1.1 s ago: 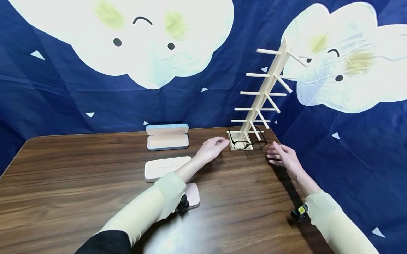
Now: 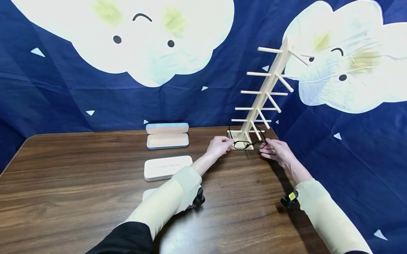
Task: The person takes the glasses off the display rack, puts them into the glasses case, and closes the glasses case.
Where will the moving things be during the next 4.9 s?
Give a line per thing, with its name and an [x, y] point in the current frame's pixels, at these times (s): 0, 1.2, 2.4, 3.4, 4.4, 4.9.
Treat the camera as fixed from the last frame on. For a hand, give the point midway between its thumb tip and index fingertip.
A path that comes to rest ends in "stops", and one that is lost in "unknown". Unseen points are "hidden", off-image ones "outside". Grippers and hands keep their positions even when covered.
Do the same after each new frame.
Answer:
black-framed glasses: [251, 144] [249, 156] [205, 163] [172, 167] stops
left hand: [229, 142] [225, 153] [177, 162] [144, 167] [141, 167] [139, 159]
right hand: [259, 142] [262, 154] [220, 158] [193, 160] stops

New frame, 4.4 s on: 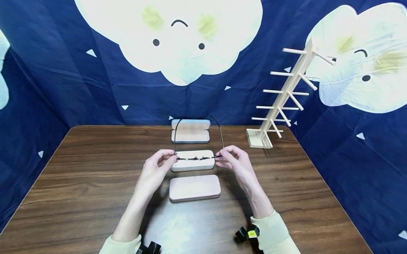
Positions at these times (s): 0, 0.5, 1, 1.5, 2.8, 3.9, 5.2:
left hand: [171, 156] [170, 149] [171, 148] [173, 150] [177, 154] [179, 156] [181, 158]

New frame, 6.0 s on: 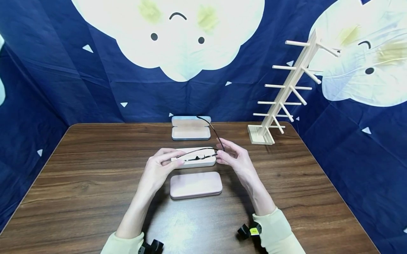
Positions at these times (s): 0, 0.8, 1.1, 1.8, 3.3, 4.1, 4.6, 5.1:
left hand: [178, 157] [176, 156] [175, 155] [174, 154] [173, 155] [173, 154] stops
right hand: [213, 146] [212, 147] [211, 149] [209, 150] [209, 153] stops

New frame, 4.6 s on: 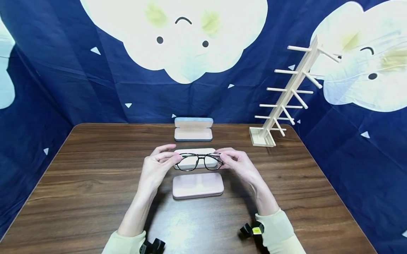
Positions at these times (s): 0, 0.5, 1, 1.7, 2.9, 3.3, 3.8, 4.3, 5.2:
black-framed glasses: [201, 160] [199, 158] [195, 152] [196, 143] [195, 133] stops
left hand: [175, 156] [173, 154] [170, 150] [170, 142] [171, 132] stops
right hand: [212, 157] [211, 155] [208, 146] [207, 138] [205, 130] stops

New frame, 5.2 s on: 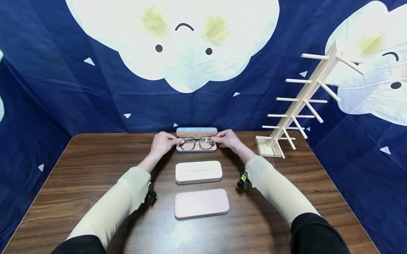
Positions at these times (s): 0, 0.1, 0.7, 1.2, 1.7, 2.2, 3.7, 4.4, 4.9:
left hand: [174, 141] [174, 141] [174, 141] [173, 139] [170, 135] [171, 131] [175, 133] stops
right hand: [206, 140] [206, 140] [206, 139] [208, 139] [209, 136] [209, 132] [207, 132] stops

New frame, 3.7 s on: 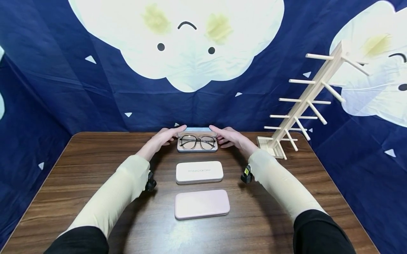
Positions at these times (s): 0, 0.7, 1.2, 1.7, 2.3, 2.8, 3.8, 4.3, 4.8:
left hand: [176, 133] [176, 132] [176, 133] [177, 134] [176, 135] [175, 136] [176, 141] stops
right hand: [208, 132] [207, 132] [208, 133] [207, 135] [207, 137] [207, 137] [206, 144] stops

